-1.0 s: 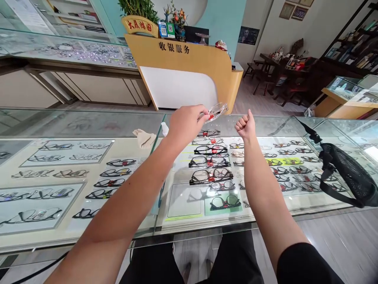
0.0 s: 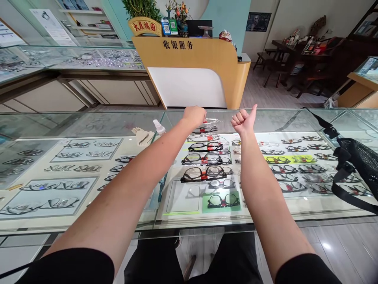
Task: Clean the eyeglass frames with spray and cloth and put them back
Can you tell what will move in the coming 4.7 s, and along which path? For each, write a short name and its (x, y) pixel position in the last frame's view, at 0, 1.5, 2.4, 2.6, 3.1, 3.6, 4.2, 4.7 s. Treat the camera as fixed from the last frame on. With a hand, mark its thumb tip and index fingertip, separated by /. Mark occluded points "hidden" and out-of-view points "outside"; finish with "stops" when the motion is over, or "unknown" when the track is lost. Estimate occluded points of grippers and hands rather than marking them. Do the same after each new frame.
clear eyeglass frame: (210, 121) (201, 125) (201, 125) (201, 125) (201, 125) (201, 125) (197, 122) (200, 120)
glass-fronted display case drawer: (207, 224) (215, 211) (208, 243) (210, 243) (211, 250) (209, 244) stops
left hand: (203, 121)/(203, 120) (185, 219)/(187, 217) (149, 261)/(135, 227) (150, 268)/(135, 232) (153, 277)/(142, 235) (115, 192)/(107, 179) (112, 195)/(106, 182) (111, 195)/(105, 182)
right hand: (258, 101)/(246, 118) (225, 197)/(228, 190) (239, 267)/(240, 232) (240, 274)/(238, 241) outside (213, 159)/(226, 167) (205, 123)/(206, 124) (205, 123)/(205, 119)

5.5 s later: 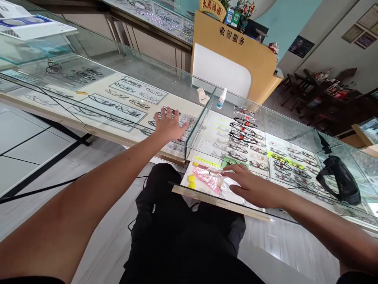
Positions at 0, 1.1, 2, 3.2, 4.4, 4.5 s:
clear eyeglass frame: (219, 171) (217, 125) (218, 122) stops
left hand: (187, 122)/(176, 110) (189, 103)/(172, 94) stops
right hand: (229, 186)/(216, 180) (213, 132)/(217, 126) (216, 126)/(219, 123) (206, 178)/(201, 180) (245, 109)/(242, 109) (245, 109)/(242, 107)

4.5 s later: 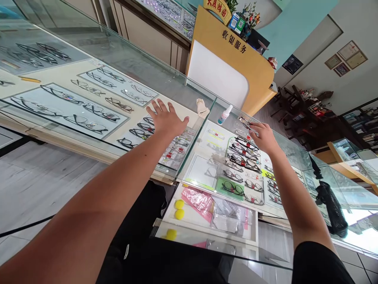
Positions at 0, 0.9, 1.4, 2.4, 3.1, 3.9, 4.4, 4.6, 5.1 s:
thin dark eyeglass frame: (247, 125) (209, 172) (214, 141) stops
pale translucent eyeglass frame: (245, 136) (245, 136) (245, 136) (245, 136) (245, 136) (243, 135) (247, 138) (245, 165) (207, 200)
right hand: (250, 131)/(246, 127) (212, 187)/(211, 174) (213, 149)/(214, 143) (211, 145)/(211, 143) (201, 214)/(193, 219) (246, 138)/(243, 138) (251, 143)/(249, 138) (252, 184)/(245, 167) (208, 218)/(212, 199)

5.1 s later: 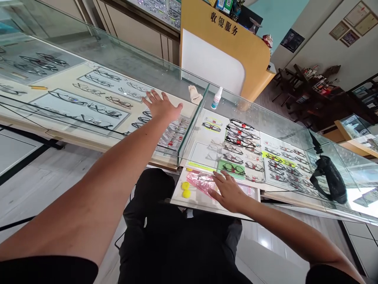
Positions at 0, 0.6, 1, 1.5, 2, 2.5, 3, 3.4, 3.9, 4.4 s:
pale translucent eyeglass frame: (205, 175) (208, 138) (208, 135) stops
black eyeglass frame with red tag: (241, 125) (241, 125) (241, 125) (241, 125) (241, 125) (241, 125) (241, 125) (238, 121) (235, 128) (204, 175)
right hand: (207, 190)/(212, 177) (203, 145)/(211, 137) (202, 140)/(210, 135) (202, 140)/(209, 135) (201, 140)/(208, 135) (202, 192)/(197, 196) (244, 129)/(241, 128) (241, 125)/(239, 127) (245, 145)/(236, 137) (208, 190)/(208, 178)

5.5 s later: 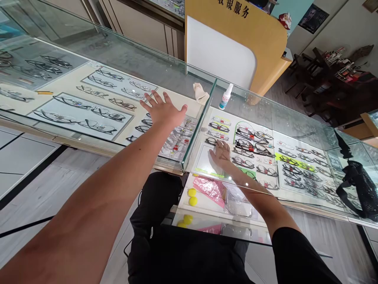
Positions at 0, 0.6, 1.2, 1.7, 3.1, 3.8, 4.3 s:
black eyeglass frame with red tag: (252, 136) (252, 136) (251, 134) (254, 132) (211, 152) stops
right hand: (211, 150)/(216, 143) (208, 199)/(197, 199) (254, 144)/(251, 138) (256, 145)/(252, 134) (208, 162)/(210, 156) (209, 203)/(208, 195) (254, 161)/(251, 153)

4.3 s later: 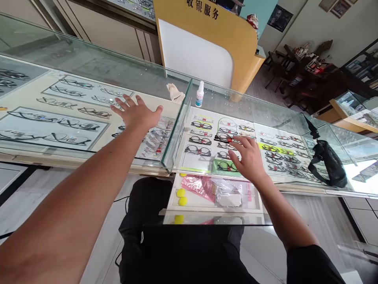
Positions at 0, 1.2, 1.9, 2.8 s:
dark round eyeglass frame with red tag: (227, 139) (191, 196) (194, 164) (193, 166)
right hand: (230, 151)/(228, 145) (200, 216)/(190, 203) (195, 179)/(195, 167) (218, 245)/(208, 206)

